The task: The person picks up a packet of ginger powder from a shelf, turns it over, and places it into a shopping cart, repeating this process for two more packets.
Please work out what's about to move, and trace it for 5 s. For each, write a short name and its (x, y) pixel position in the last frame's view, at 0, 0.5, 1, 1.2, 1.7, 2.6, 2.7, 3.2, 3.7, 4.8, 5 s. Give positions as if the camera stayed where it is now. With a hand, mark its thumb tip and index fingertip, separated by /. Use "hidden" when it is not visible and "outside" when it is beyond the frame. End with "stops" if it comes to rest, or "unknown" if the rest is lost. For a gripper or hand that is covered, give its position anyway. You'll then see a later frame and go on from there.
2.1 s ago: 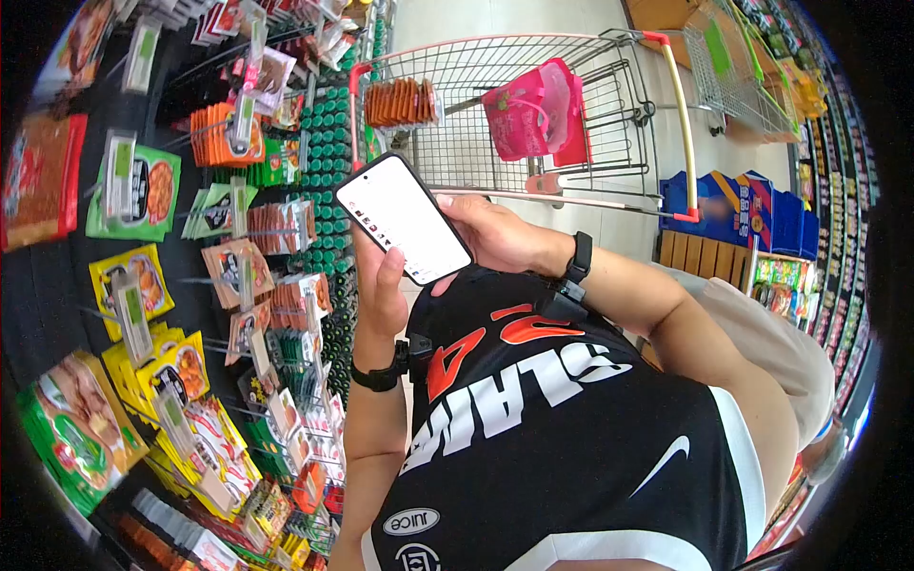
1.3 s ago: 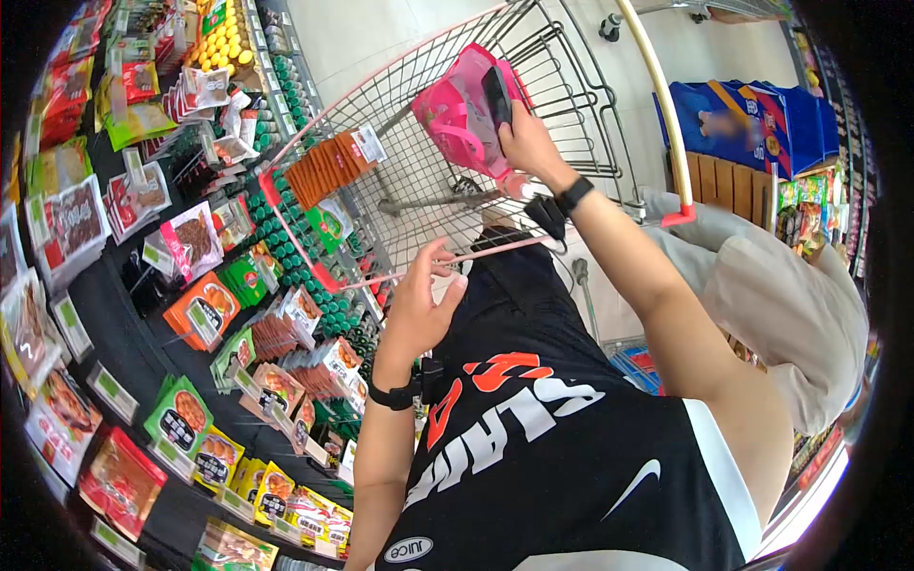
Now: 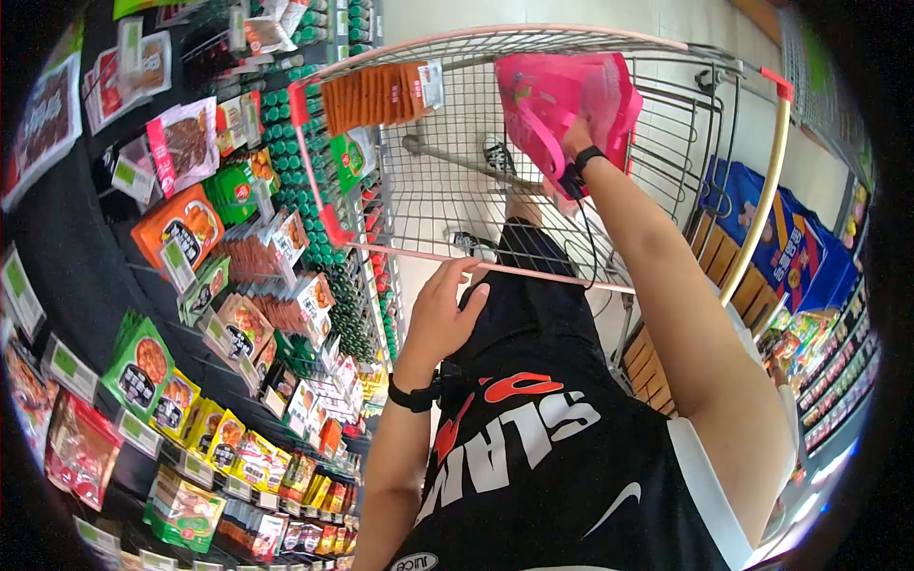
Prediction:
green ginger powder packet: (186, 515) (186, 515) (186, 515) (186, 515) (187, 513) (274, 546) (298, 541) (327, 517) (344, 520) (353, 482) (349, 458)
left hand: (484, 287)/(475, 262) (464, 320)/(451, 299) (402, 397)/(390, 381) (381, 433)/(370, 421) (385, 451)/(377, 444) (376, 477)/(368, 473) (367, 497)/(351, 491) (356, 497)/(349, 491) (370, 504)/(346, 505) (400, 461)/(385, 447) (381, 490)/(376, 463)
right hand: (540, 129)/(539, 111) (594, 112)/(591, 101) (371, 350)/(365, 339) (277, 570)/(255, 547) (209, 521)/(202, 484) (299, 541)/(271, 527) (324, 529)/(303, 519) (370, 493)/(354, 496) (370, 491)/(357, 481) (369, 444)/(354, 434) (367, 414)/(349, 403)

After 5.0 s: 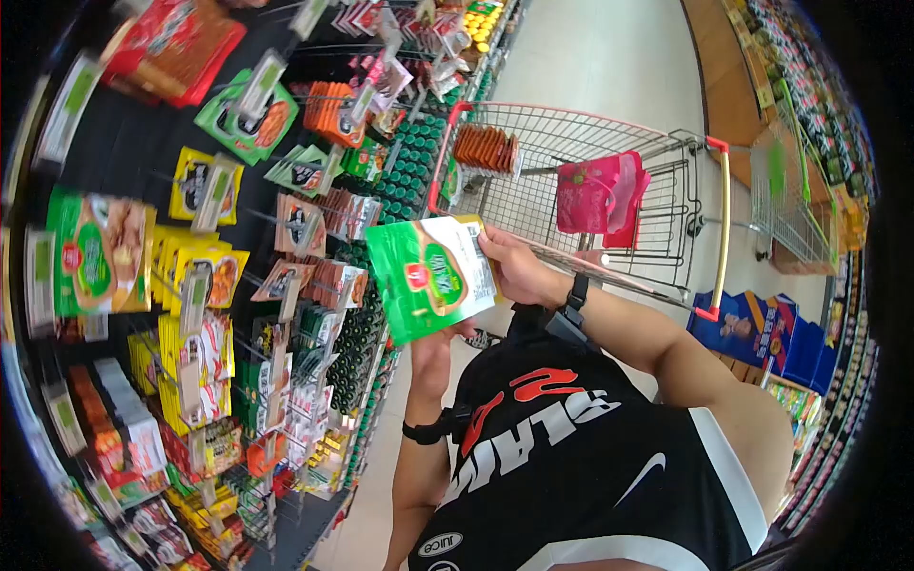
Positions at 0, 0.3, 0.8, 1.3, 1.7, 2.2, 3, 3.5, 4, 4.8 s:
green ginger powder packet: (433, 277) (480, 221) (466, 173) stops
left hand: (448, 340)/(455, 304) (469, 250)/(456, 233) (469, 174)/(463, 170) (476, 177)/(468, 174) (473, 177)/(463, 173) (464, 179)/(456, 174) (464, 181)/(455, 174) (466, 182)/(458, 174) stops
right hand: (477, 234)/(456, 232) (511, 195)/(496, 197) (559, 204)/(557, 207) (570, 224)/(569, 227) (568, 213)/(567, 217) (565, 214)/(564, 218) stops

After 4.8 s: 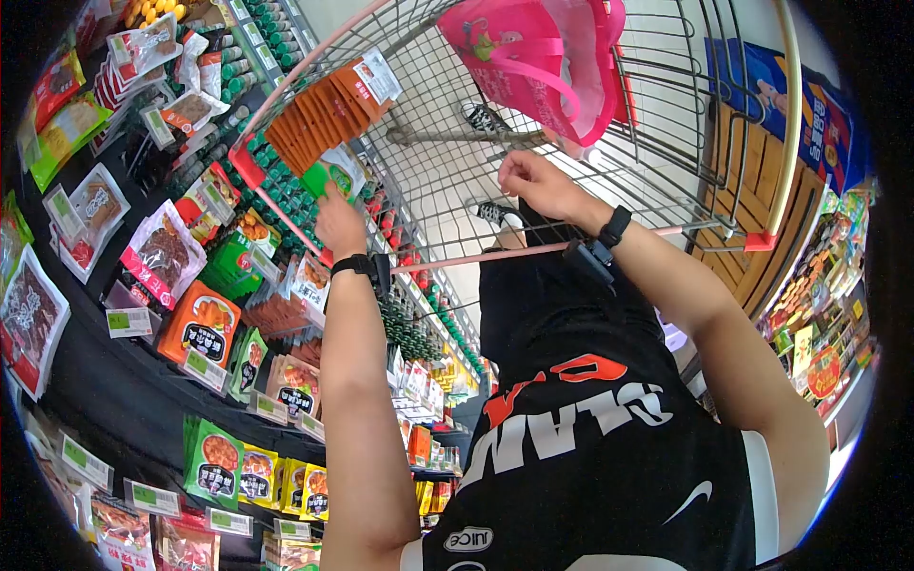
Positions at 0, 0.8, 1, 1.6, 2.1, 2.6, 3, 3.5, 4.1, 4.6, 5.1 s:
green ginger powder packet: (294, 561) (294, 561) (294, 561) (294, 561) (305, 569) outside (361, 562) (383, 552) (380, 504) (319, 460) (330, 506)
left hand: (347, 203)/(329, 187) (389, 322)/(364, 312) (427, 385)/(406, 377) (434, 436)/(424, 433) (434, 449)/(424, 445) (431, 455)/(420, 451) (432, 493)/(424, 494) (430, 547)/(392, 533) (420, 498)/(394, 480) (395, 467)/(366, 443) (370, 496)/(325, 495)
right hand: (502, 181)/(501, 183) (444, 271)/(449, 266) (395, 508)/(390, 490) outside/(300, 541) outside/(315, 552) outside (388, 553)/(368, 551) (425, 528)/(402, 549) (442, 500)/(421, 479) (420, 473)/(382, 467) (387, 488)/(369, 474)

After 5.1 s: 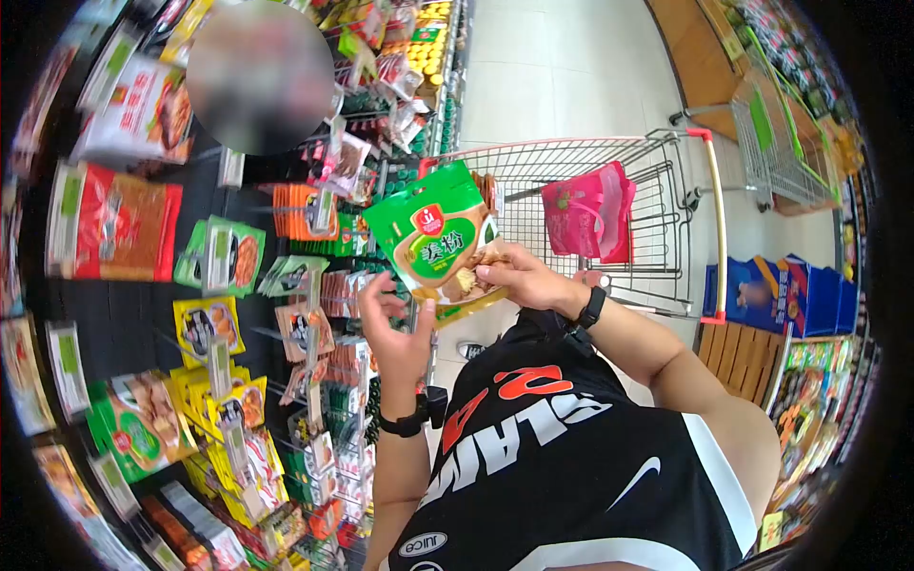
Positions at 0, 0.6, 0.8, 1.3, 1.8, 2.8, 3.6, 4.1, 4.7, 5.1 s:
green ginger powder packet: (436, 240) (360, 314) (363, 344) (379, 358) (395, 371) (456, 234) (448, 230) stops
left hand: (428, 302)/(392, 276) (394, 360)/(384, 373) (419, 376)/(403, 366) (363, 385)/(316, 367) (382, 389)/(371, 386) (456, 243)/(451, 232) (450, 238)/(440, 228) (451, 234)/(443, 227) (449, 228)/(447, 214) (444, 227)/(442, 223)
right hand: (475, 267)/(460, 264) (404, 346)/(394, 291) (398, 387)/(371, 342) (413, 372)/(400, 361) (426, 356)/(426, 329) (551, 270)/(554, 253) (552, 277)/(553, 271) (548, 274)/(550, 271) stops

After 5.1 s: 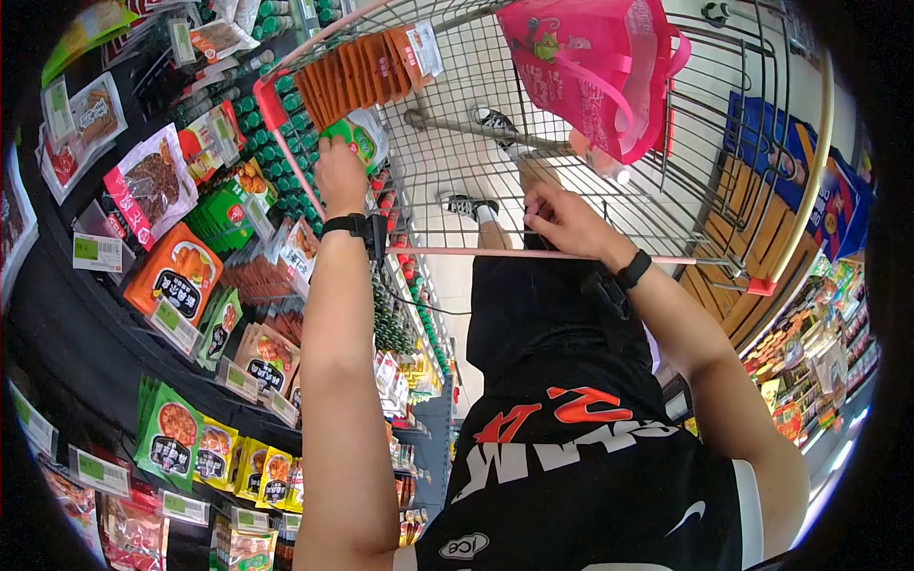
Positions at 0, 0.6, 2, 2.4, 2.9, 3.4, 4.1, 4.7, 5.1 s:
green ginger powder packet: (246, 551) (246, 551) (246, 551) outside outside outside outside outside outside
left hand: (347, 152)/(341, 145) (359, 165)/(345, 166) (386, 477)/(377, 473) (400, 473)/(393, 467) (397, 500)/(391, 500) (387, 556)/(350, 535) (412, 554)/(394, 541) (459, 552)/(437, 541) (473, 542)/(428, 534)
right hand: (530, 220)/(534, 209) (525, 221)/(527, 209) (264, 559)/(254, 527) outside/(270, 563) outside (399, 542)/(371, 559) (452, 559)/(441, 541) (491, 531)/(487, 508) (516, 536)/(513, 513)

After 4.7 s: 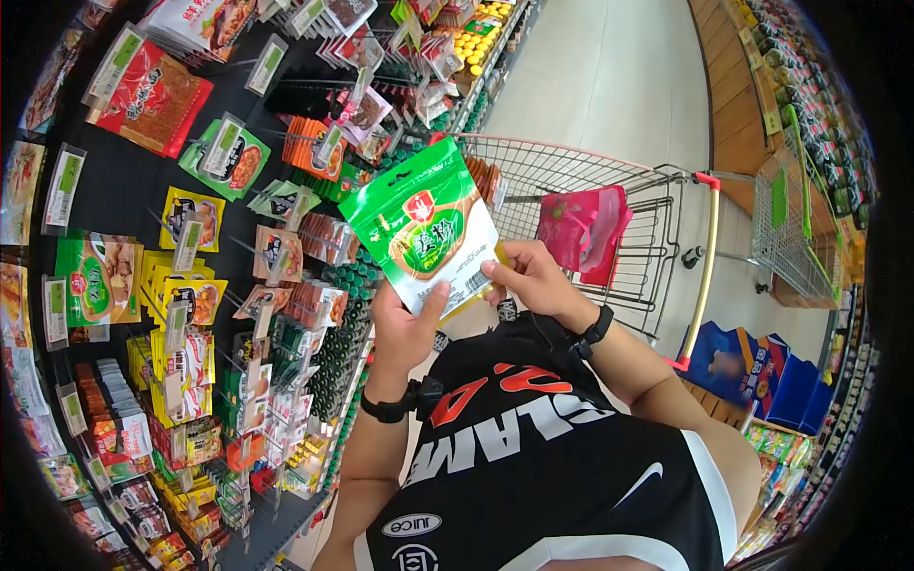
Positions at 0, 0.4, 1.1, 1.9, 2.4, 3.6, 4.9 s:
green ginger powder packet: (424, 231) (466, 228) (483, 230) (450, 207) (438, 196) stops
left hand: (443, 283)/(433, 264) (464, 273)/(445, 237) (477, 272)/(455, 237) (439, 217)/(435, 214) (442, 213)/(447, 196) (439, 210)/(446, 187) (435, 215)/(433, 211)
right hand: (483, 265)/(477, 273) (511, 244)/(500, 268) (530, 242)/(527, 245) (544, 243)/(552, 228) (507, 248)/(511, 243) (486, 238)/(494, 232) (497, 245)/(508, 233)

